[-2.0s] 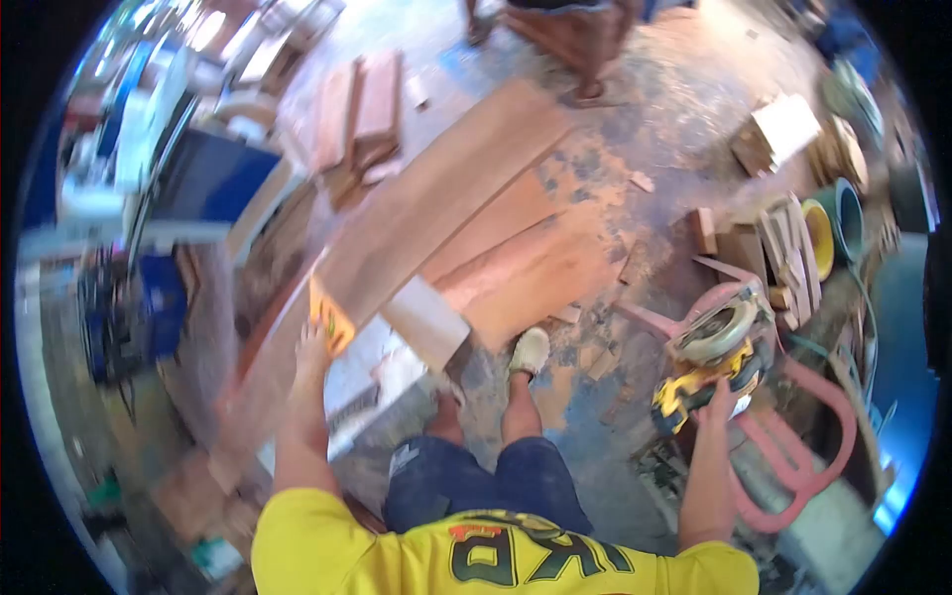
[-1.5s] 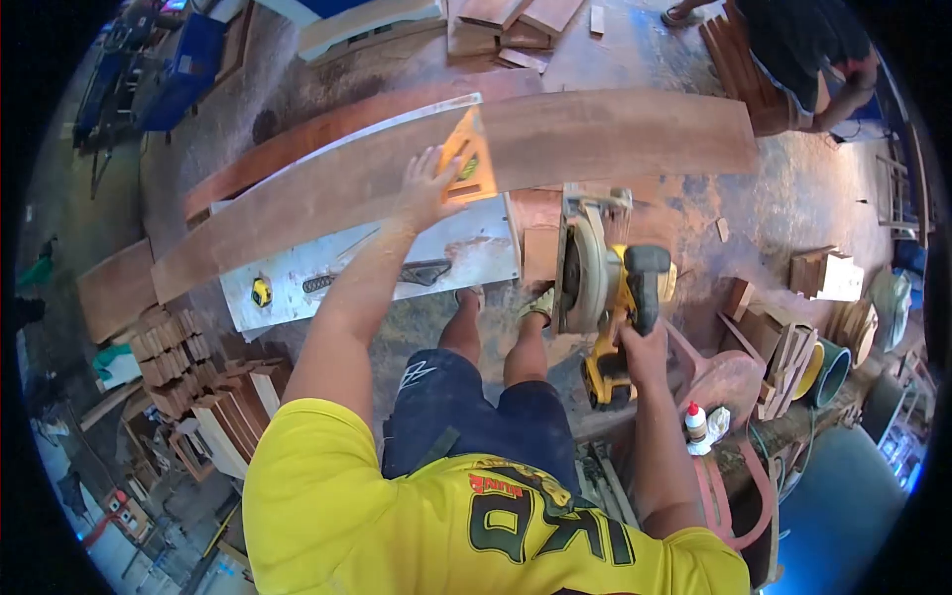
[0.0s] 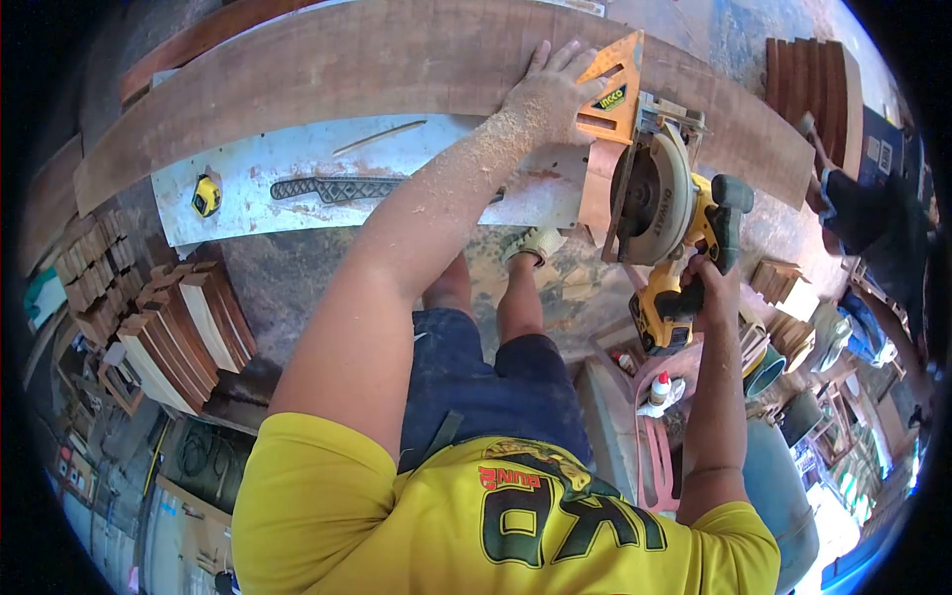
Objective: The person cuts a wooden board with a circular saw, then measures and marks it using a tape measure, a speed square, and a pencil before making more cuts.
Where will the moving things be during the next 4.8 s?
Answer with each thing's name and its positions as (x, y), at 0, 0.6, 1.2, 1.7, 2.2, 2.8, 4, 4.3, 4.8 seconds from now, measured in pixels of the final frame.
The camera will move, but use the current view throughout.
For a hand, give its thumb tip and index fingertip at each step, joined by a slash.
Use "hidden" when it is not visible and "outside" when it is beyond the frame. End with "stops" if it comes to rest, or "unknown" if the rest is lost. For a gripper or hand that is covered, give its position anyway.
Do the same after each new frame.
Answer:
right hand: (698, 258)/(697, 244) (697, 261)/(695, 246) (694, 262)/(695, 248) (698, 255)/(695, 250) (734, 243)/(690, 245) (736, 241)/(697, 240) (727, 251)/(684, 258) stops

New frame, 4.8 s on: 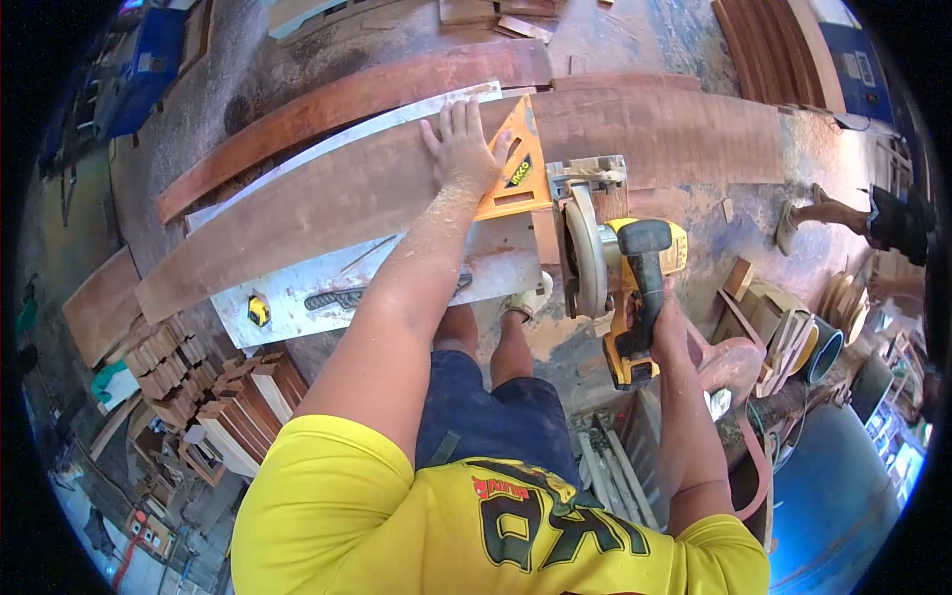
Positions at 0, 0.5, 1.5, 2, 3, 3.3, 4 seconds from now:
yellow and black circular saw: (617, 260) (599, 251) (582, 219) (582, 202) (579, 162) (578, 146) (564, 115)
right hand: (671, 277)/(634, 295) (674, 264)/(635, 280) (678, 240)/(642, 253) (677, 229)/(640, 240) (681, 206)/(642, 216) (678, 192)/(641, 207) (675, 154)/(639, 169)

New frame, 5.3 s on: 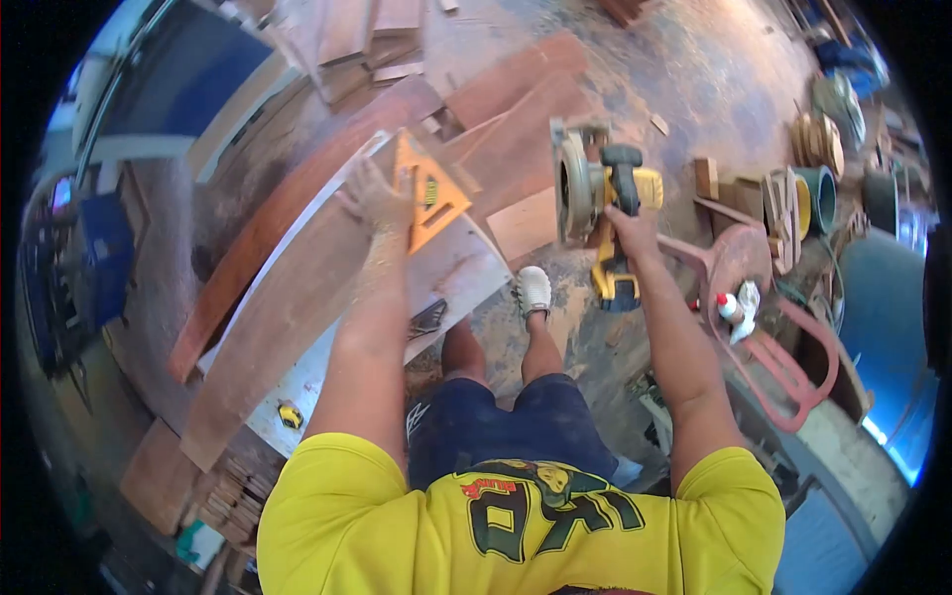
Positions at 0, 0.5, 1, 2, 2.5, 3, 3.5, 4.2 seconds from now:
yellow and black circular saw: (605, 196) (746, 288) (760, 281) (727, 304) stops
orange speed square: (428, 193) (418, 186) (430, 187) (276, 345) stops
yellow tape measure: (290, 415) (290, 415) (290, 415) (290, 415) (287, 419) (363, 397) (352, 307) (367, 361)
wooden pencil: (345, 330) (345, 330) (345, 330) (345, 330) (345, 350) (357, 377) (491, 162) (483, 179)
left hand: (405, 170)/(360, 156) (420, 196)/(385, 177) (427, 243)/(410, 205) (293, 375)/(275, 357) (294, 409)/(269, 407) (358, 417)/(341, 392) (351, 316)/(345, 298) (357, 361)/(361, 351)
right hand: (608, 209)/(612, 215) (737, 281)/(736, 284) (765, 289)/(757, 283) (392, 366)/(384, 355) (353, 349)/(345, 343) (352, 386)/(359, 374) (470, 177)/(481, 188) (520, 108)/(506, 101)

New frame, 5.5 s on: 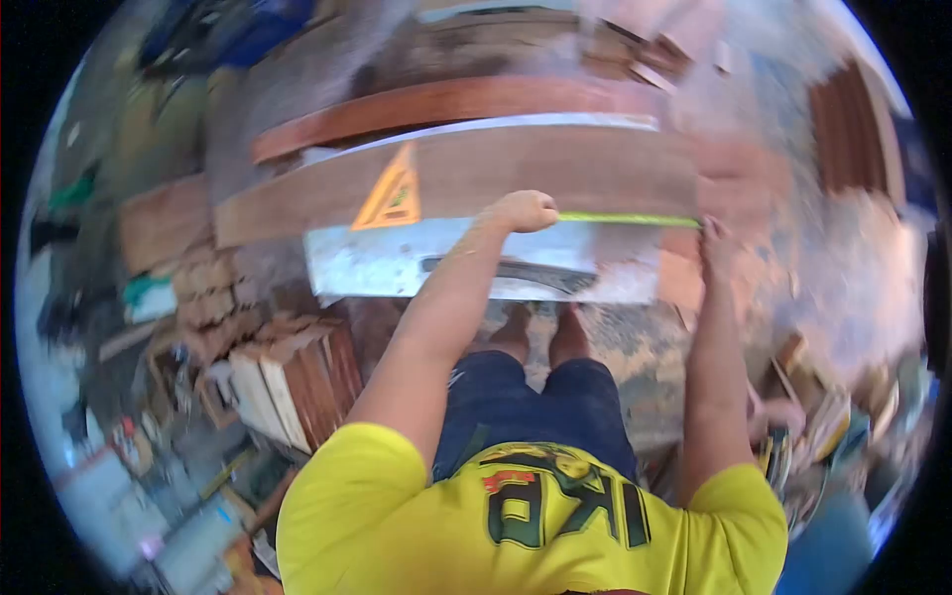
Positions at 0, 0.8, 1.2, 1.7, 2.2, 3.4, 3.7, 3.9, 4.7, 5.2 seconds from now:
yellow tape measure: (544, 214) (414, 211) (400, 216) stops
wooden pencil: (711, 231) (710, 227) (718, 225) (526, 232) (435, 205) stops
left hand: (550, 220)/(551, 215) (420, 212)/(420, 210) (401, 215)/(392, 214) (391, 211)/(391, 210) stops
right hand: (705, 216)/(700, 215) (698, 217)/(696, 222) (705, 217)/(704, 226) (541, 216)/(524, 226) (420, 204)/(422, 203) (426, 211)/(429, 205) stops

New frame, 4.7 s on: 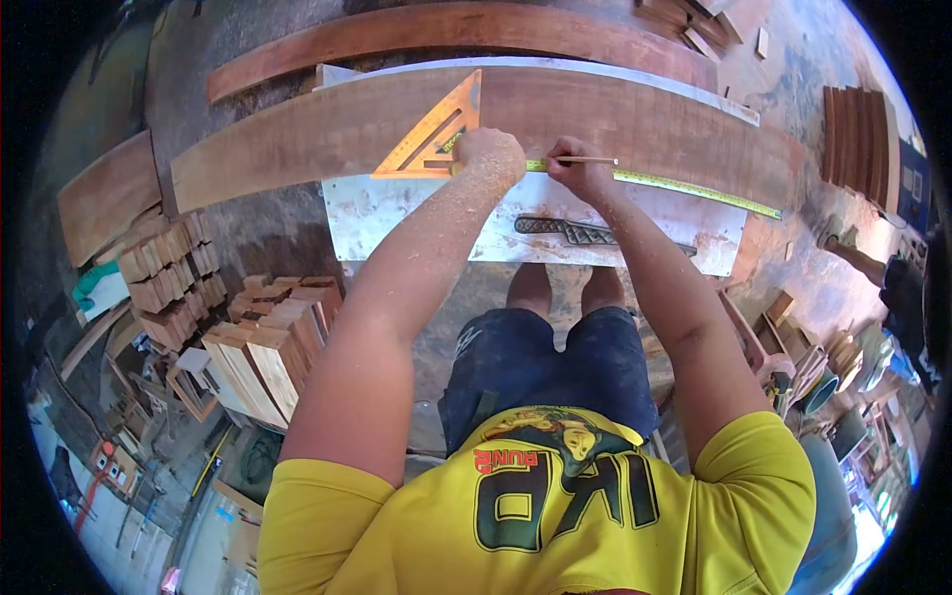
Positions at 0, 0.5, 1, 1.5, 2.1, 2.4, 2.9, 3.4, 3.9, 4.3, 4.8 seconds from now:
orange speed square: (440, 134) (440, 134) (440, 134) (440, 134) (440, 134) (462, 129) (518, 130) stops
yellow tape measure: (498, 159) (499, 159) (510, 184) (519, 287) (445, 251) (413, 236) stops
wooden pencil: (585, 159) (586, 160) (673, 264) (683, 282) (584, 236) (591, 187) (585, 175) (583, 172) (578, 175) (577, 177) (585, 171)
left hand: (504, 160)/(494, 158) (504, 161)/(494, 159) (527, 190)/(511, 185) (560, 322)/(539, 285) (436, 232)/(419, 198) (441, 177)/(451, 125) (497, 180)/(507, 128) stops
right hand: (548, 163)/(551, 160) (548, 165)/(553, 164) (647, 238)/(633, 237) (645, 272)/(640, 267) (554, 231)/(554, 224) (553, 171)/(554, 165) stops

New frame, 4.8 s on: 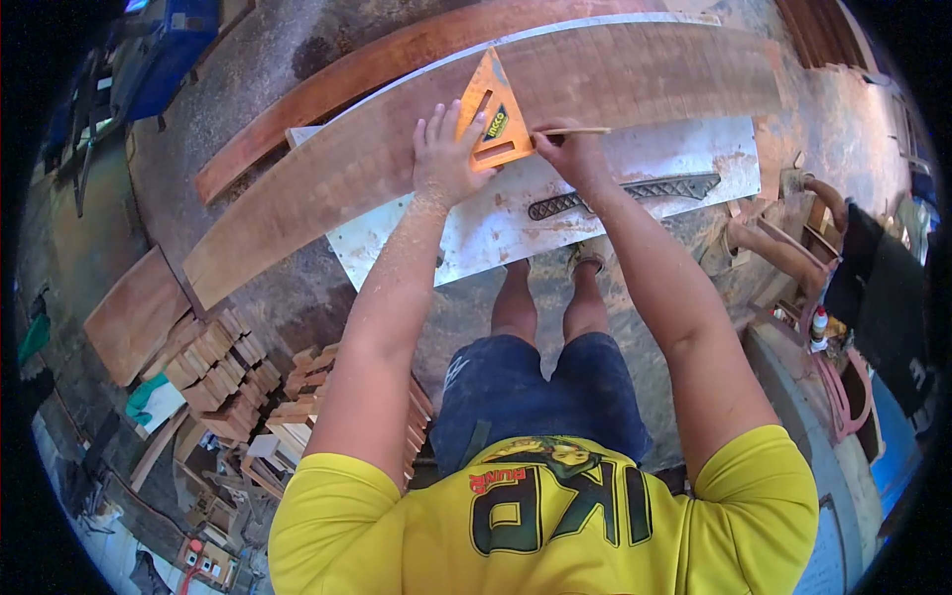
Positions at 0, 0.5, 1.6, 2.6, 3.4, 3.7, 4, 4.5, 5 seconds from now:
long brown wooden board: (458, 115) (458, 115) (458, 115) (458, 115) (431, 141) (449, 141) (496, 128) (553, 120) (650, 115)
wooden pencil: (574, 131) (572, 140) (554, 116) (574, 274) (558, 65) (568, 65) (646, 65) (701, 70) (794, 84)
left hand: (490, 170)/(483, 115) (491, 171)/(483, 114) (494, 169)/(483, 113) (496, 173)/(487, 116) (249, 257)/(263, 250) (266, 255)/(275, 250) (290, 231)/(274, 241) (372, 110)/(364, 114) (539, 53)/(524, 57)
right hand: (535, 140)/(536, 133) (535, 142)/(538, 135) (520, 100)/(522, 95) (547, 259)/(545, 248) (543, 39)/(539, 22) (548, 37)/(550, 29) (628, 33)/(627, 25) (684, 38)/(684, 32) (792, 60)/(792, 59)

